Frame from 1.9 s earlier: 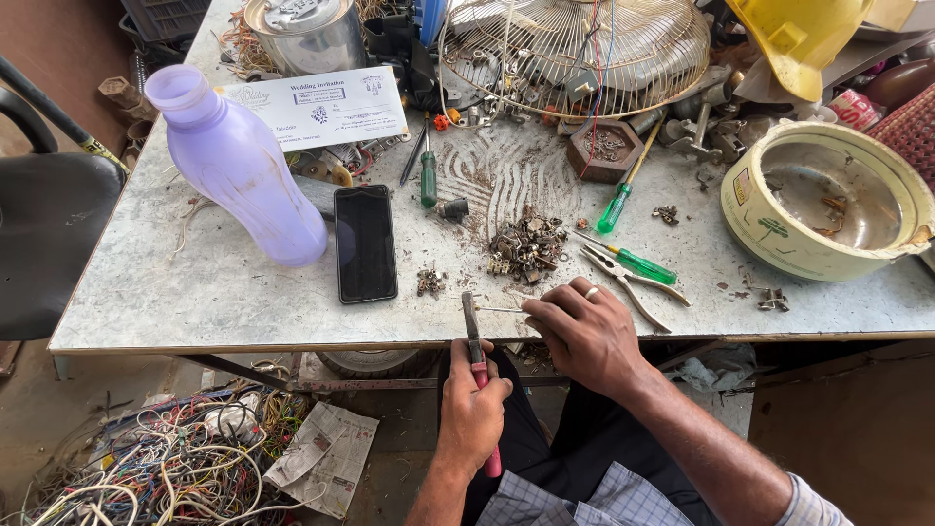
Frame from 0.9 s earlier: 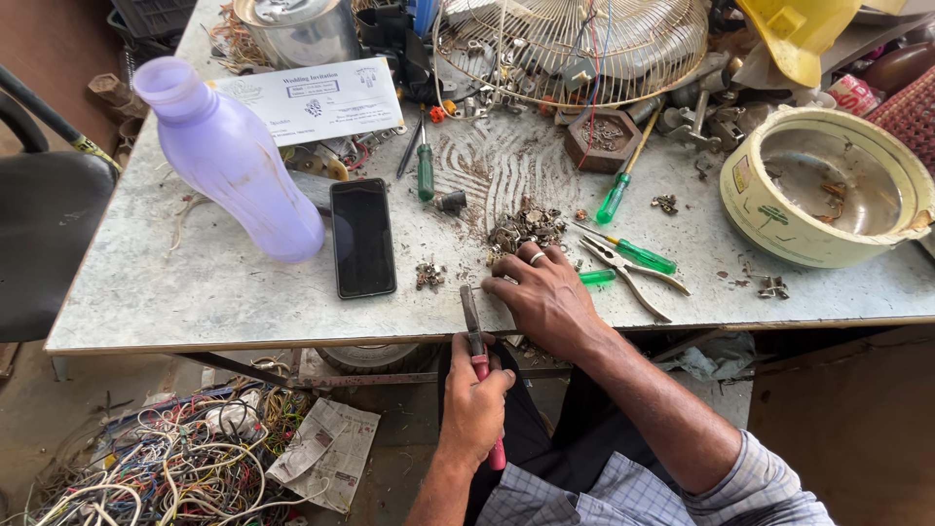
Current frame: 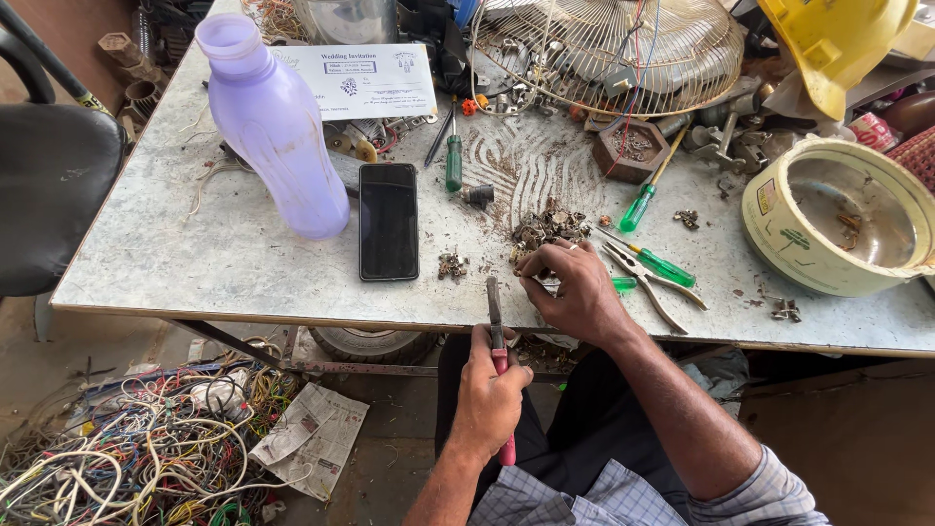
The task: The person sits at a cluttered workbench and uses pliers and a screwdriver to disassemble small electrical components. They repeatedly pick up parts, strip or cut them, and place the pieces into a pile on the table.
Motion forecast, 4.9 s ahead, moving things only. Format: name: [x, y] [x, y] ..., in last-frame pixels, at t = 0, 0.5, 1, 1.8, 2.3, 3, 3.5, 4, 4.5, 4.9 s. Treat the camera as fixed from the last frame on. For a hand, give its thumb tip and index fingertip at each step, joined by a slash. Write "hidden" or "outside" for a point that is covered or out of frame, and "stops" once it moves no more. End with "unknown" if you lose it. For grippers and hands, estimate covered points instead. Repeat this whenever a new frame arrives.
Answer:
left hand: [522, 370]/[514, 345] [525, 372]/[516, 344] [531, 366]/[519, 338] [516, 360]/[504, 330] [514, 363]/[504, 331] [515, 367]/[507, 337] [519, 368]/[509, 338] [527, 375]/[522, 338] [530, 389]/[534, 344] [523, 397]/[536, 332]
right hand: [524, 283]/[527, 275] [527, 276]/[518, 261] [526, 273]/[529, 263] [674, 244]/[670, 232] [712, 243]/[712, 238] [762, 230]/[751, 211] [722, 235]/[718, 196] [716, 211]/[704, 187] [530, 299]/[526, 283] [525, 275]/[527, 269]

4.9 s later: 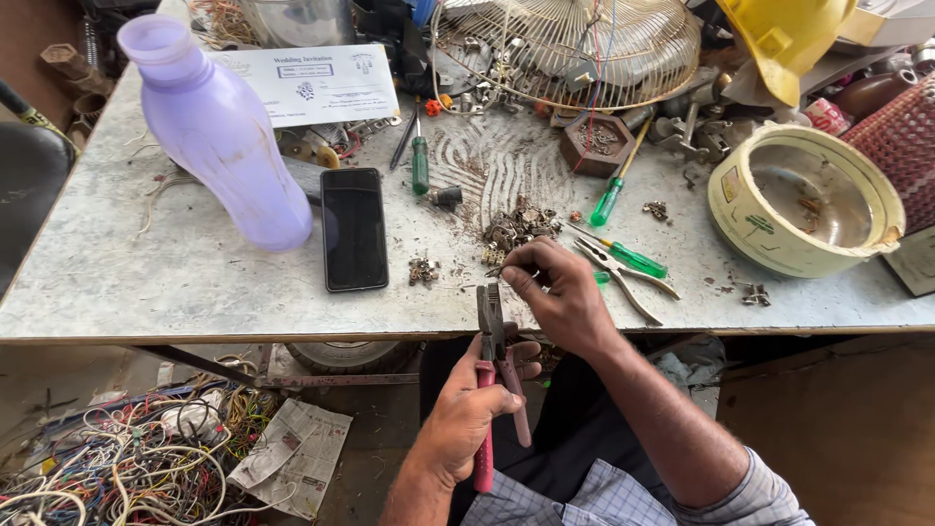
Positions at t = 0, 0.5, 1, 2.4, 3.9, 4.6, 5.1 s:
red and pink handled pliers: [494, 370] [387, 359] [373, 361] [316, 355] [333, 355] [350, 343] [337, 347]
small metal contact piece: hidden hidden hidden [456, 270] [490, 280] hidden hidden
left hand: [510, 400]/[520, 332] [413, 373]/[405, 312] [397, 379]/[385, 325] [350, 362]/[311, 320] [362, 362]/[326, 319] [346, 338]/[358, 323] [347, 352]/[340, 317]
right hand: [505, 276]/[507, 270] [448, 262]/[450, 255] [493, 268]/[487, 258] [468, 263]/[449, 254] [500, 274]/[490, 275] outside outside

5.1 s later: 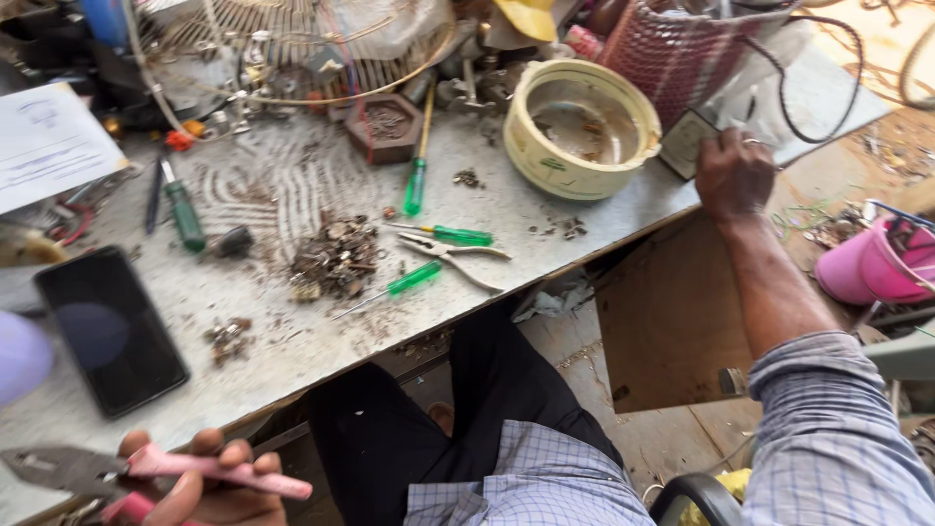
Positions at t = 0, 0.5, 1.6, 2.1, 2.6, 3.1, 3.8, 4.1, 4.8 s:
red and pink handled pliers: [143, 479] [173, 475] outside outside outside [97, 525] [202, 452] [212, 449] [220, 457]
left hand: [159, 480]/[134, 442] [208, 474]/[161, 435] outside outside/[45, 521] outside/[58, 520] outside/[115, 473] [270, 503]/[219, 414] [273, 500]/[228, 410] [218, 461]/[230, 408]
right hand: [704, 142]/[709, 148] [479, 190]/[480, 187] [290, 353]/[294, 342] [250, 345]/[252, 336] [260, 332]/[253, 326] [353, 267]/[340, 263] [345, 313]/[342, 303] [344, 306]/[345, 297] [489, 297]/[488, 292]

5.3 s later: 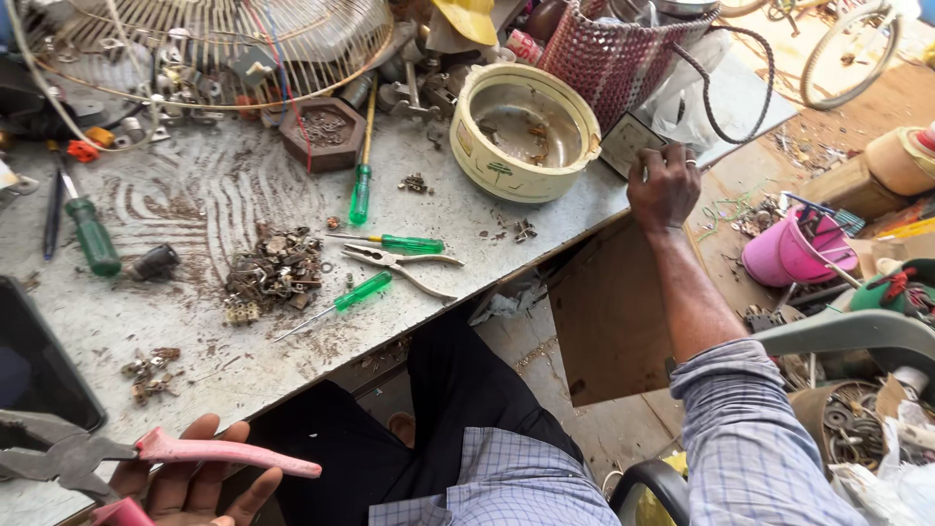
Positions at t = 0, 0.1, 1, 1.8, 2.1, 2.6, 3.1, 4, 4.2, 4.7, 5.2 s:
red and pink handled pliers: [134, 476] [127, 479] [140, 488] [180, 475] [174, 468] [164, 469] [296, 423] [347, 414] [347, 414] [350, 421] [356, 431]
small metal electrical terminal: hidden hidden hidden hidden hidden [325, 287] [344, 293] [334, 330] [333, 330] [331, 335] [329, 346]
left hand: [102, 501]/[139, 442] [112, 509]/[141, 440] outside/[157, 439] outside/[207, 436] [227, 510]/[198, 437] [227, 507]/[187, 436] [316, 491]/[304, 407] [357, 487]/[347, 394] [356, 489]/[342, 395] [363, 497]/[334, 389] [372, 521]/[330, 390]
right hand: [634, 156]/[640, 154] [637, 150]/[643, 150] [406, 179]/[411, 175] [365, 216]/[360, 214] [343, 267]/[334, 264] [337, 282]/[326, 279] [357, 300]/[354, 289] [342, 332]/[341, 319] [340, 333]/[343, 321] [345, 337]/[346, 326] [343, 347]/[348, 334]

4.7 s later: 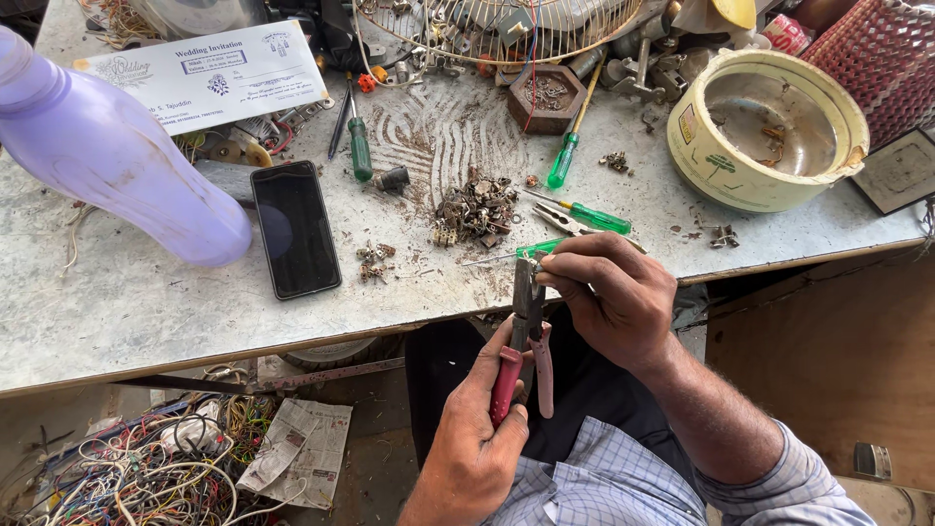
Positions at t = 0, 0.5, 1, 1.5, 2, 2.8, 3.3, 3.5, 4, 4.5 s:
small metal electrical terminal: [533, 266] [536, 272] [541, 267] [527, 273] [520, 263] [514, 265] [519, 264] [524, 258] stops
left hand: [519, 412]/[515, 315] [523, 434]/[517, 314] [527, 424]/[517, 316] [530, 417]/[541, 343] [525, 426]/[535, 341] [518, 427]/[538, 345] [518, 434]/[533, 336] [518, 438]/[535, 333] [527, 439]/[540, 332] [525, 430]/[525, 318]
right hand: [542, 272]/[550, 261] [545, 277]/[557, 266] [542, 283]/[553, 268] [538, 284]/[538, 275] [526, 261]/[535, 257] [514, 267]/[523, 260] [519, 262]/[530, 257] [527, 254]/[536, 249] [536, 255]/[547, 251] [536, 256]/[545, 252]

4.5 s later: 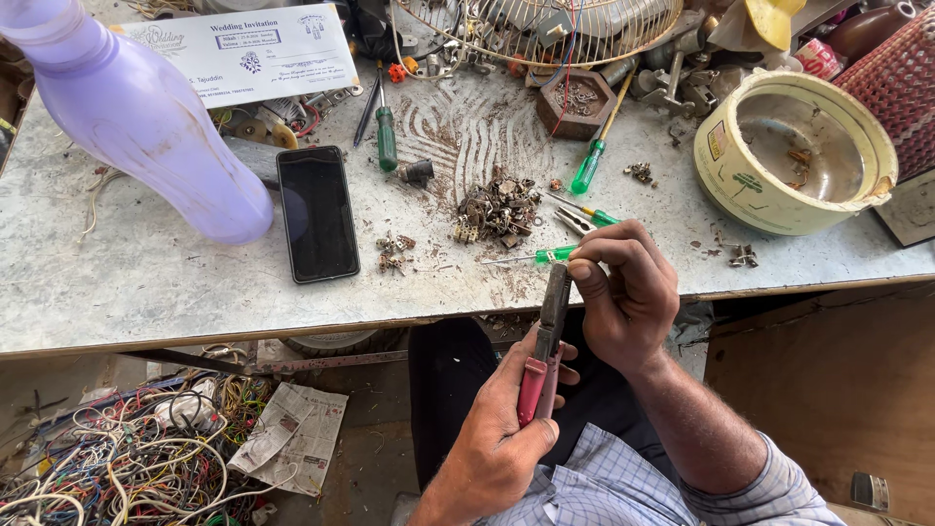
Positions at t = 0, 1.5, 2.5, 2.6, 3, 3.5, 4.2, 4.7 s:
red and pink handled pliers: [541, 359] [539, 363] [524, 366] [523, 365] [517, 361] [518, 365] [523, 363] [526, 364]
small metal electrical terminal: [564, 263] [564, 270] [559, 273] [558, 273] [549, 277] [549, 269] stops
left hand: [547, 433]/[553, 322] [548, 432]/[553, 330] [526, 432]/[535, 330] [527, 435]/[537, 334] [519, 435]/[535, 333] [521, 439]/[534, 334] [527, 428]/[541, 326] [536, 424]/[544, 321]
right hand: [572, 261]/[581, 258] [571, 272]/[579, 267] [567, 271]/[572, 267] [565, 273]/[569, 268] [554, 281]/[561, 275] [560, 271]/[565, 268] stops

